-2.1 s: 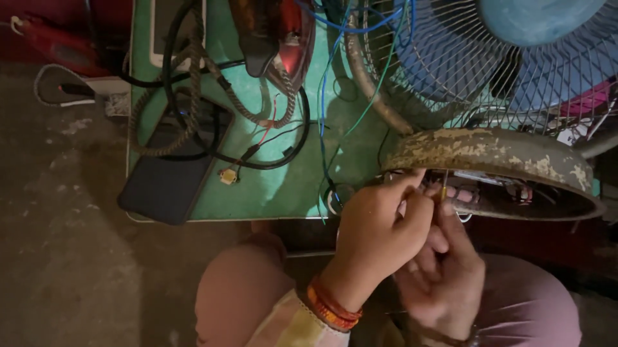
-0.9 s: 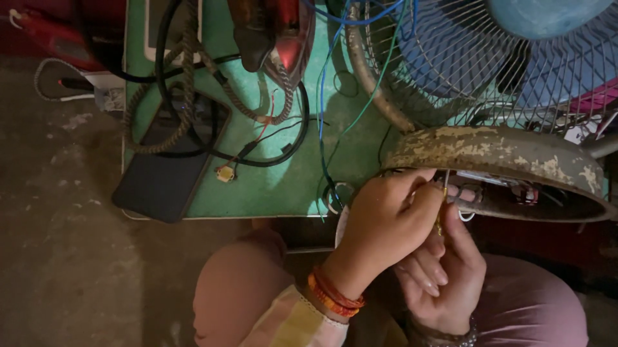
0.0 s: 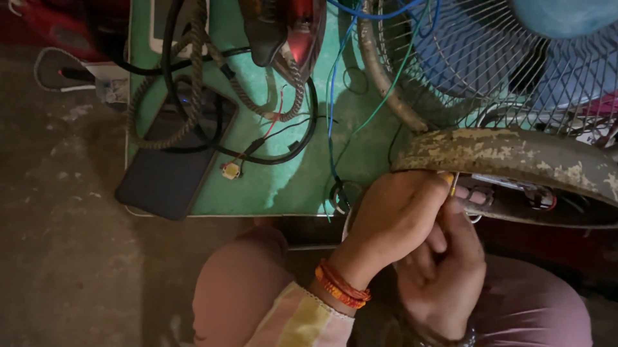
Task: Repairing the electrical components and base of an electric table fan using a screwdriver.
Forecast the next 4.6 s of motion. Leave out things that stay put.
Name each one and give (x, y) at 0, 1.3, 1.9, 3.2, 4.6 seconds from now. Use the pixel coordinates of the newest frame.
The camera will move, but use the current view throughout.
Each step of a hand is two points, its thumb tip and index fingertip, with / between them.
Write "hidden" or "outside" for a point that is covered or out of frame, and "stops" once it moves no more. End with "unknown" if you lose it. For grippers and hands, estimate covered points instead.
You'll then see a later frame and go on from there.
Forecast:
yellow-handled screwdriver: (452, 193) (455, 200) (458, 193) (463, 246) (452, 237)
left hand: (441, 175)/(455, 207) (439, 177)/(442, 196) (447, 173)/(448, 195) (418, 193)/(409, 136) (439, 190)/(434, 139)
right hand: (459, 209)/(440, 202) (470, 210)/(454, 198) (457, 203)/(448, 185) (482, 286)/(480, 250) (457, 259)/(463, 238)

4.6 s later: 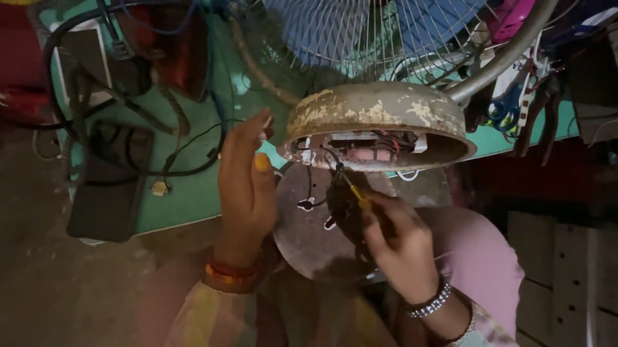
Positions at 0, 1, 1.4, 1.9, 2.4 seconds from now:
yellow-handled screwdriver: (359, 197) (377, 194) (456, 305) (395, 202) (381, 188)
left hand: (262, 155)/(267, 114) (243, 152)/(258, 116) (289, 186)/(257, 145) (334, 186)/(313, 137) (334, 194)/(315, 137)
right hand: (368, 215)/(370, 195) (380, 209)/(386, 188) (422, 272)/(441, 263) (396, 231)/(412, 219) (381, 217)/(396, 204)

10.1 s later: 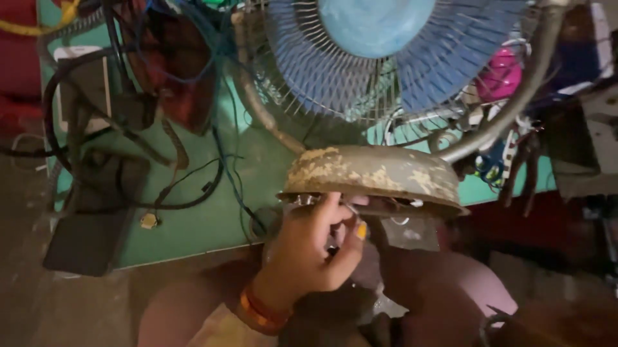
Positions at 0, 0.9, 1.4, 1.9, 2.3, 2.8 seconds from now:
left hand: (358, 238)/(350, 192) (187, 275)/(120, 282) unknown
right hand: (562, 276)/(542, 279) (571, 249)/(527, 244) (567, 231)/(525, 233) (570, 230)/(534, 238) (575, 235)/(539, 239) (572, 236)/(536, 240)

